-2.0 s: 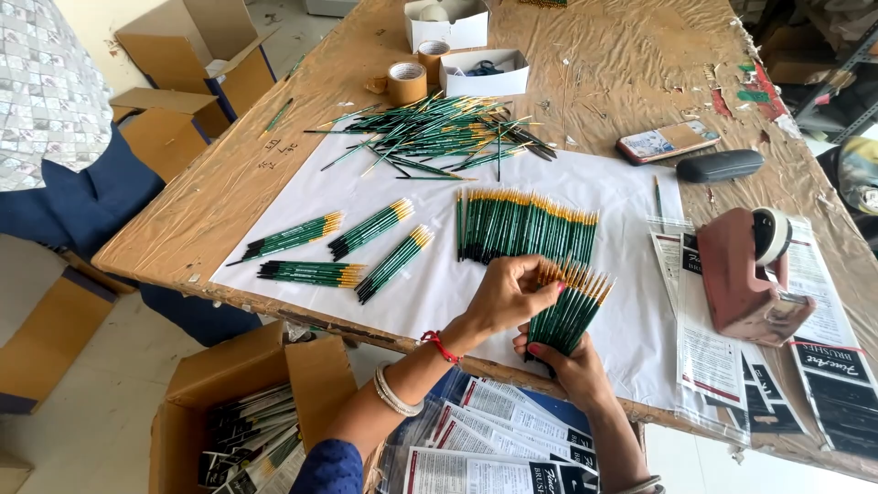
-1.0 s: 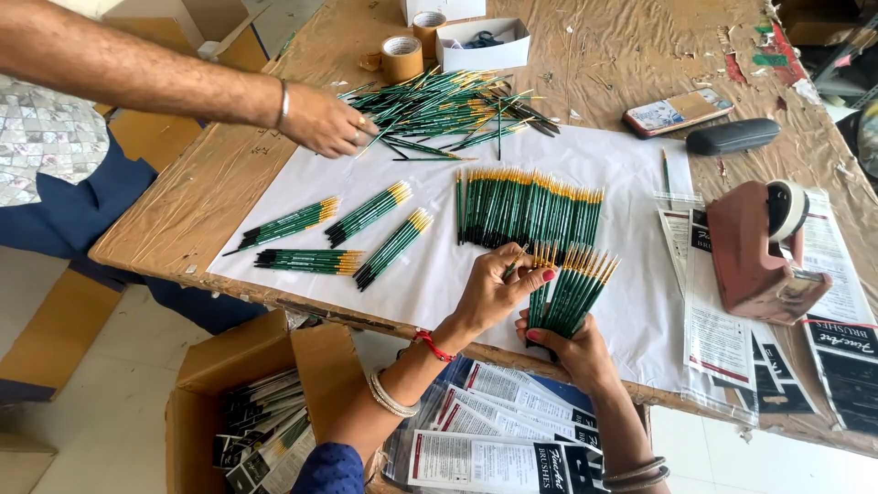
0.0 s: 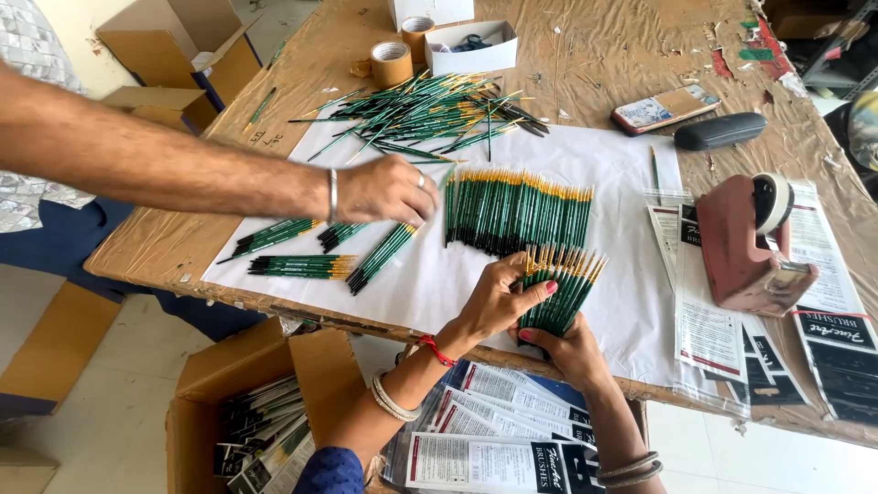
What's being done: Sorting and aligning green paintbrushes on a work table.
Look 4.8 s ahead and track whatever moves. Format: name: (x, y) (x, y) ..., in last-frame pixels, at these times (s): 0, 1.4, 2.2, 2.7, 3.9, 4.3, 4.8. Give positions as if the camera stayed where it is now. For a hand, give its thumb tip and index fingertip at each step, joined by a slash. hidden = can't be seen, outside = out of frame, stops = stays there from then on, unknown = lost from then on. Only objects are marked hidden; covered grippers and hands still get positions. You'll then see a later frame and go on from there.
left hand: (553, 287)/(560, 275) (559, 285)/(559, 280) (558, 286)/(558, 282) (572, 294)/(572, 284) (578, 296)/(569, 295) (574, 288)/(571, 283) (579, 294)/(578, 285)

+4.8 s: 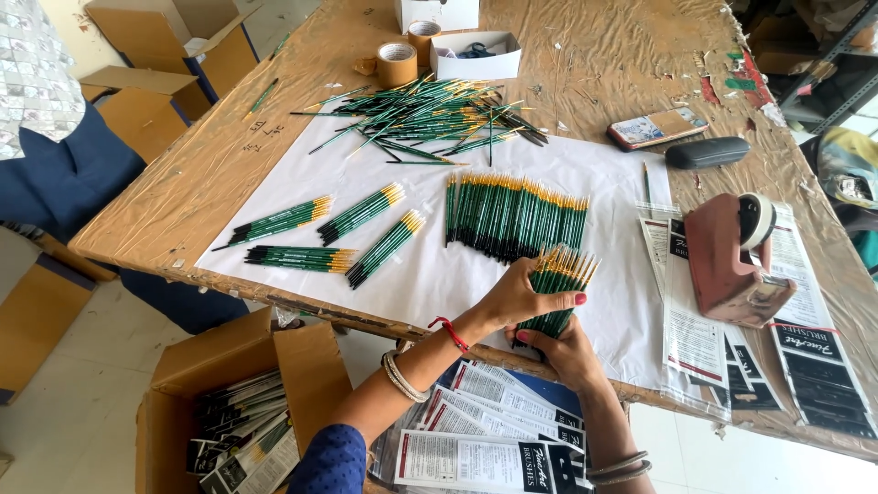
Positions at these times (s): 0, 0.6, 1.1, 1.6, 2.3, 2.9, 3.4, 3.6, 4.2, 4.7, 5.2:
left hand: (577, 299)/(575, 291) (484, 160)/(492, 177) (567, 292)/(569, 284) (565, 293)/(566, 275) (541, 275)/(534, 267) (491, 257)/(497, 264) (481, 268)/(485, 279) (471, 288)/(467, 278) (541, 268)/(562, 250) (555, 301)/(574, 290) (554, 321)/(564, 308)
right hand: (520, 332)/(514, 324) (518, 334)/(511, 318) (520, 334)/(514, 322) (519, 333)/(511, 320) (521, 328)/(512, 309) (524, 326)/(513, 308) (522, 331)/(513, 313) (532, 314)/(526, 296) (536, 306)/(525, 300) (523, 319)/(517, 309) (516, 321)/(526, 293)

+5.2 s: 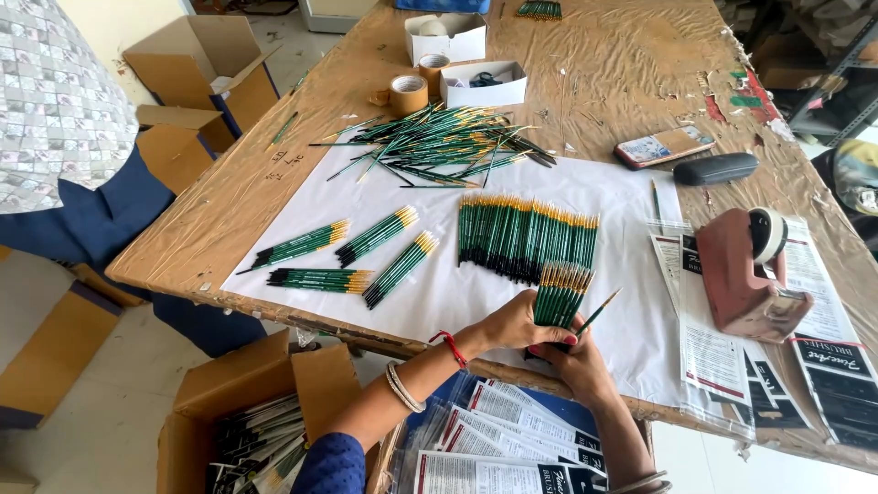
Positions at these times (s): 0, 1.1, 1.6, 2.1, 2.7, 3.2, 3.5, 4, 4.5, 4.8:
large bunch of green paintbrushes: (557, 307) (572, 309) (570, 314) stops
left hand: (572, 343)/(581, 330) (482, 246)/(491, 248) (561, 312)/(574, 294) (586, 350)/(581, 334) (577, 339)/(576, 333) (571, 335)/(577, 317) (559, 288)/(573, 282) (567, 300)/(572, 285) stops
right hand: (533, 345)/(542, 316) (544, 339)/(533, 328) (544, 343)/(532, 334) (545, 348)/(549, 333) (548, 346)/(548, 336) (544, 346)/(540, 341) (543, 345)/(530, 334) stops

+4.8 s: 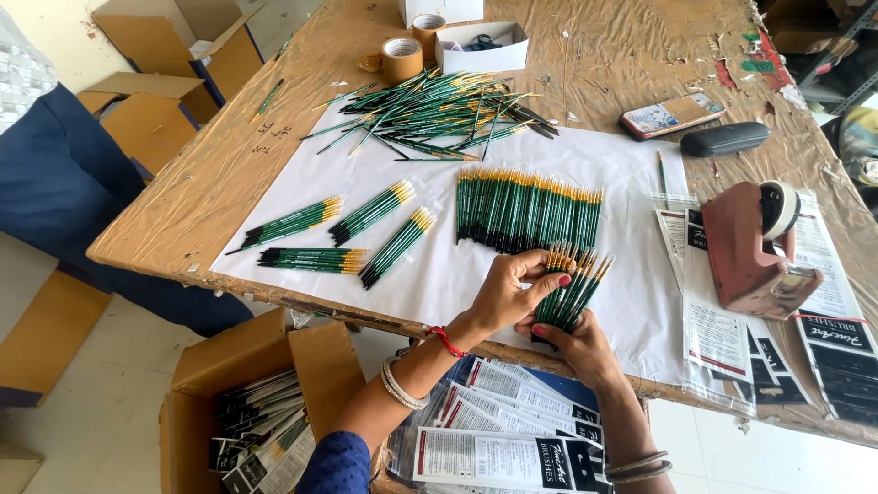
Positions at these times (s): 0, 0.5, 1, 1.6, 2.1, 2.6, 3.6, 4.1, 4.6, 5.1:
large bunch of green paintbrushes: (567, 295) (564, 305) (571, 286) (566, 288) (562, 293) (644, 189) (582, 275) (543, 296) stops
left hand: (563, 280)/(570, 265) (521, 164)/(530, 163) (515, 100)/(517, 89) (590, 284)/(599, 274) (584, 287)/(595, 277) (489, 407)/(502, 404) (495, 344)/(506, 340) (544, 351)/(542, 334) (547, 351)/(558, 330) (545, 347)/(560, 331)
right hand: (536, 328)/(525, 317) (540, 329)/(527, 320) (543, 311)/(530, 309) (535, 320)/(523, 314) (530, 325)/(519, 321) (631, 204)/(636, 226) (551, 300)/(537, 302) (516, 338)/(512, 325) (517, 337)/(520, 311) (518, 339)/(525, 308)

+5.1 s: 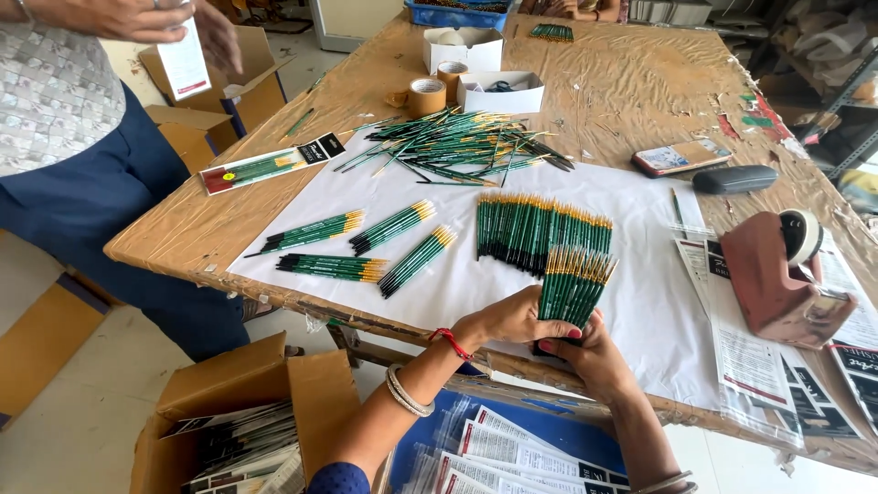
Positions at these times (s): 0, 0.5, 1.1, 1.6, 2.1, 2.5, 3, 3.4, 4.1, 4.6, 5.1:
large bunch of green paintbrushes: (571, 294) (573, 295) (568, 300) (573, 300) (578, 301) (584, 301) (588, 303) (588, 306) (588, 307) (579, 310) (587, 270)
small bundle of green paintbrushes: hidden hidden hidden (518, 271) (529, 265) (524, 270) (538, 265) (541, 266) (550, 272) (548, 276) (493, 281)
left hand: (577, 335)/(589, 323) (571, 320)/(581, 293) (548, 277)/(549, 276) (533, 260)/(540, 266) (566, 282)/(563, 280) (533, 249)/(554, 248) (555, 262)/(565, 261) (560, 256)/(566, 263) (581, 276)/(591, 273) (577, 285)/(572, 283) (498, 290)/(483, 286)
right hand: (546, 339)/(552, 312) (539, 339)/(530, 329) (537, 338)/(530, 320) (539, 338)/(528, 317) (543, 335)/(529, 317) (546, 332)/(535, 307) (545, 333)/(533, 310) (548, 329)/(535, 309) (546, 331)/(532, 314) (541, 337)/(529, 320) (567, 297)/(549, 294)

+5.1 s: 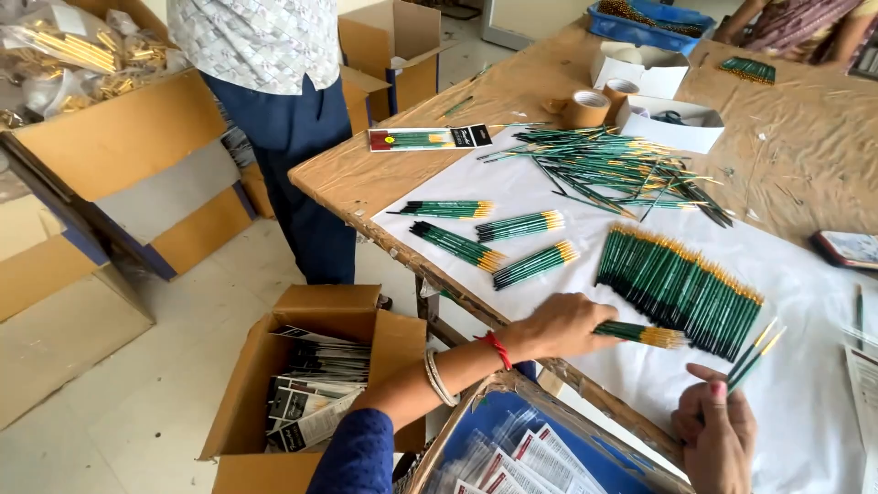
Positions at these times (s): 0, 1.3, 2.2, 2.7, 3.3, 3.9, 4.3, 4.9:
large bunch of green paintbrushes: (748, 361) (856, 336) (710, 385) (714, 390) (697, 377) stops
small bundle of green paintbrushes: (624, 331) (588, 332) (547, 317) stops
left hand: (627, 342)/(607, 331) (595, 316)/(584, 306) (705, 427)/(715, 423) (712, 447)/(722, 431) (694, 430)/(702, 424) (701, 447)/(726, 428) (699, 446)/(722, 430) (693, 443)/(707, 425)
right hand: (708, 380)/(684, 368) (838, 326)/(834, 322) (658, 416)/(649, 409) (652, 422)/(656, 405) (648, 420)/(659, 395) (643, 425)/(666, 386) (644, 419)/(648, 400) (645, 419)/(656, 394)

